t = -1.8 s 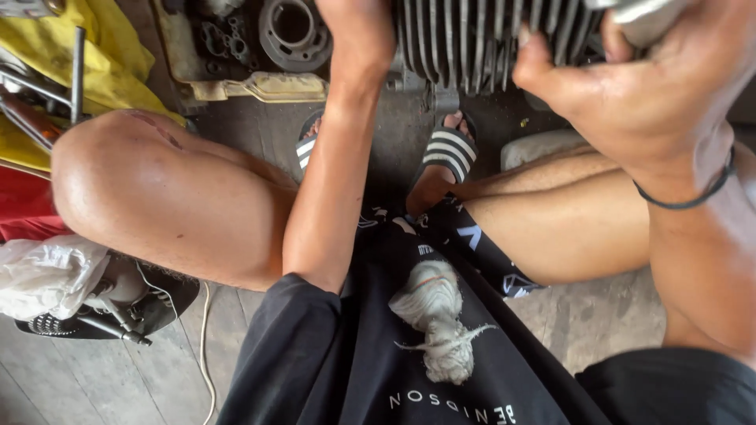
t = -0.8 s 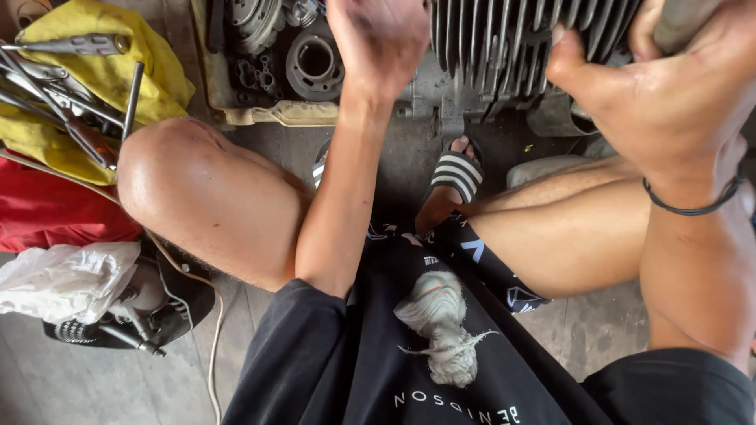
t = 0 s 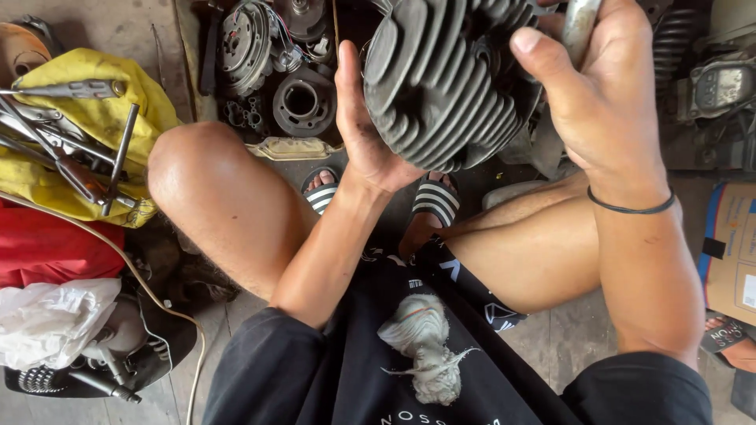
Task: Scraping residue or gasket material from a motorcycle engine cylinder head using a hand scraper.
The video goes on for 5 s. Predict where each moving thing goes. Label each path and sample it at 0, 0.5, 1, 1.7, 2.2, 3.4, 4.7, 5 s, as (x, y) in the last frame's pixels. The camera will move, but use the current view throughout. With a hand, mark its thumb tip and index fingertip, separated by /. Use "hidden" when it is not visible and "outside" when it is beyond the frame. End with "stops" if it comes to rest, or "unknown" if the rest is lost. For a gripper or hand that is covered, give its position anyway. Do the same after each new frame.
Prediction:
finned engine cylinder head assembly: (449, 83) (425, 86) (398, 93) (396, 99) (396, 95) (399, 94) (434, 134) (438, 138)
metal-handled hand scraper: (579, 26) (696, 138) (600, 158) (593, 219) (563, 247) (588, 267) (587, 189) (601, 234)
left hand: (347, 50)/(428, 30) (327, 47)/(426, 29) (315, 85)/(375, 41) (321, 96)/(375, 76) (321, 91)/(374, 70) (312, 97)/(405, 37) (365, 101)/(423, 110) (367, 105)/(457, 73)
right hand: (524, 40)/(533, 3) outside/(745, 85) (694, 186)/(660, 124) (559, 259)/(638, 216) (512, 252)/(580, 240) (548, 294)/(590, 239) (639, 202)/(587, 166) (587, 248)/(587, 209)

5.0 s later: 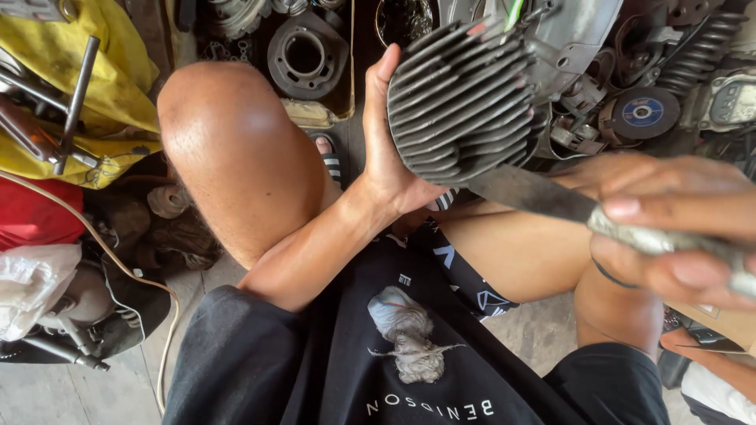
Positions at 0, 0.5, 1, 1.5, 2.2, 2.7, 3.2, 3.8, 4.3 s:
finned engine cylinder head assembly: (461, 104) (473, 105) (472, 98) (472, 103) (477, 103) (474, 104) (480, 106) (459, 96) (465, 97)
metal-handled hand scraper: (632, 230) (616, 280) (609, 274) (621, 262) (611, 259) (619, 265) (616, 257) (652, 234) (663, 201)
left hand: (390, 52)/(490, 30) (407, 51)/(487, 50) (404, 51)/(470, 59) (405, 55)/(470, 69) (409, 58)/(466, 70) (403, 57)/(471, 67) (412, 55)/(487, 58) (386, 46)/(484, 23) (392, 45)/(492, 27)
right hand: (608, 242)/(626, 203) (535, 252)/(619, 249) (528, 230)/(575, 237) (553, 225)/(630, 225) (538, 218)/(603, 203) (562, 272)/(545, 206) (559, 240)/(624, 215) (663, 280)/(709, 270) (623, 210)/(677, 181)

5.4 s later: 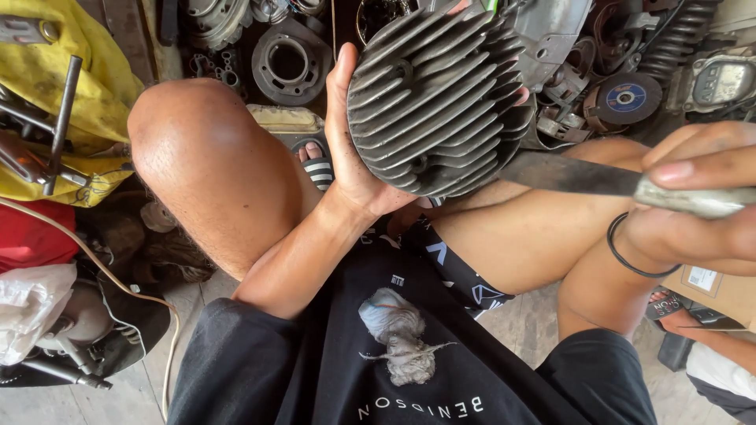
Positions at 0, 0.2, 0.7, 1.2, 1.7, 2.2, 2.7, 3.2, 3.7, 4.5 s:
finned engine cylinder head assembly: (432, 104) (432, 105) (432, 104) (437, 108) (425, 96) (432, 97) (437, 93) stops
metal-handled hand scraper: (661, 192) (646, 212) (642, 220) (659, 224) (633, 250) (647, 204) (610, 258) (585, 254) (580, 232) (572, 211)
left hand: (346, 53)/(430, 41) (343, 53)/(429, 41) (345, 56)/(438, 43) (350, 57)/(452, 32) (342, 54)/(428, 37) (355, 56)/(442, 8) (360, 58)/(436, 7) (366, 53)/(436, 5) (372, 56)/(442, 8) (363, 54)/(445, 23)
right hand: outside/(687, 181) (647, 237)/(690, 200) (581, 203)/(624, 190) (752, 279)/(681, 215) (711, 350)/(745, 294) (709, 241)/(691, 187) (575, 259)/(637, 252) (553, 279)/(627, 234) (542, 235)/(607, 225) (536, 215)/(616, 192)

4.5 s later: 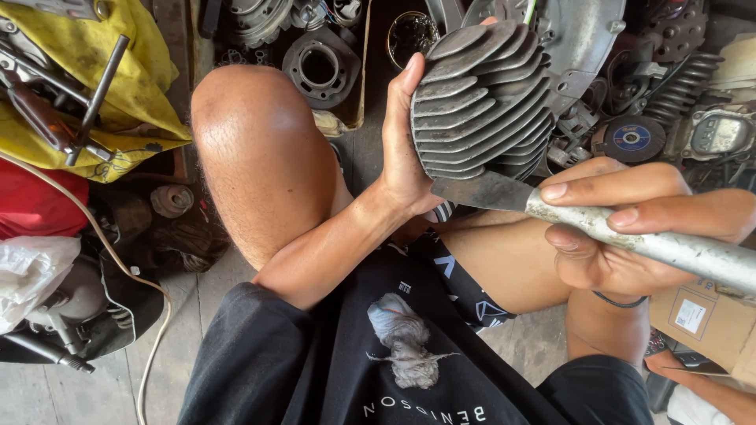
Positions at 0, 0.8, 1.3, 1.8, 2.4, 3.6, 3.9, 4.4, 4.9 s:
finned engine cylinder head assembly: (480, 104) (488, 110) (483, 109) (501, 121) (488, 115) (491, 110) stops
metal-handled hand scraper: (602, 224) (603, 231) (596, 224) (611, 209) (607, 196) (633, 202) (643, 239) (618, 241) (630, 223)
left hand: (412, 62)/(491, 43) (428, 68)/(501, 41) (423, 68)/(502, 36) (444, 69)/(524, 55) (433, 64)/(514, 47) (431, 64)/(509, 34) (423, 60)/(502, 32) (433, 67)/(498, 33) (427, 62)/(503, 27)
right hand: (565, 226)/(648, 209) (570, 235)/(647, 215) (561, 228)/(634, 204) (589, 207)/(664, 183) (567, 200)/(643, 167) (651, 225)/(699, 182) (670, 274)/(719, 252) (588, 249)/(662, 225) (640, 247)/(702, 217)

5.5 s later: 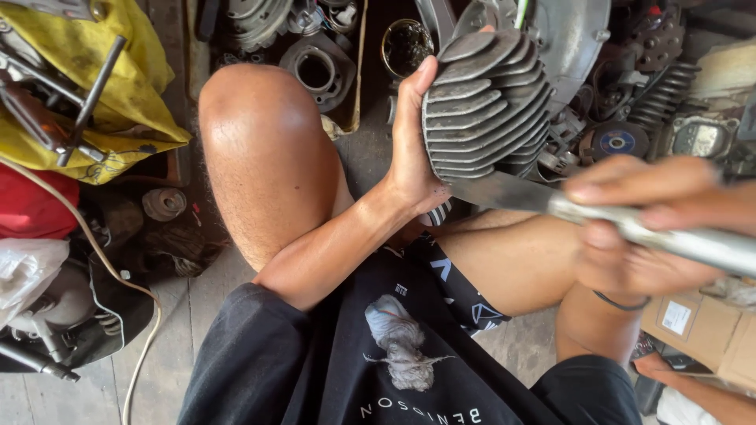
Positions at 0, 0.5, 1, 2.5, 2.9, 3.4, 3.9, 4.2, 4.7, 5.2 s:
metal-handled hand scraper: (620, 221) (603, 217) (628, 217) (666, 234) (653, 250) (646, 222) (648, 237) (640, 233) (650, 228) (654, 235)
left hand: (424, 66)/(492, 63) (429, 64)/(500, 42) (416, 59)/(492, 57) (436, 57)/(518, 40) (440, 60)/(522, 34) (430, 65)/(498, 35) (449, 68)/(506, 34) (438, 64)/(501, 37) (447, 72)/(509, 48) (443, 69)/(505, 45)
right hand: (601, 230)/(659, 214) (569, 216)/(637, 197) (647, 242)/(708, 207) (663, 257)/outside (610, 253)/(689, 237) (614, 222)/(684, 206) (622, 241)/(681, 223) (606, 242)/(679, 222) (641, 235)/(713, 222) (681, 243)/(744, 243)

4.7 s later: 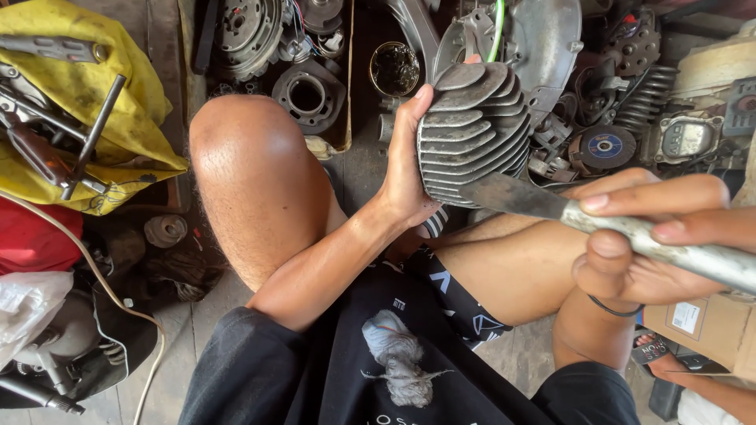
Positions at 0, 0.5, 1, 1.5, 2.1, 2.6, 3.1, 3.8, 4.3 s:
metal-handled hand scraper: (620, 229) (627, 236) (609, 236) (587, 205) (594, 218) (593, 217) (585, 247) (588, 229) (599, 238)
left hand: (424, 92)/(482, 65) (420, 89)/(479, 63) (434, 92)/(482, 65) (409, 84)/(468, 65) (418, 85)/(483, 63) (427, 90)/(484, 60) (419, 87)/(482, 64) (422, 91)/(476, 63) (432, 93)/(480, 67)
right hand: (612, 236)/(676, 220) (652, 241)/(709, 239) (583, 229)/(642, 224) (536, 198)/(598, 183) (545, 216)/(616, 194) (562, 216)/(623, 200) (540, 244)/(599, 233) (535, 222)/(605, 201) (572, 232)/(635, 221)

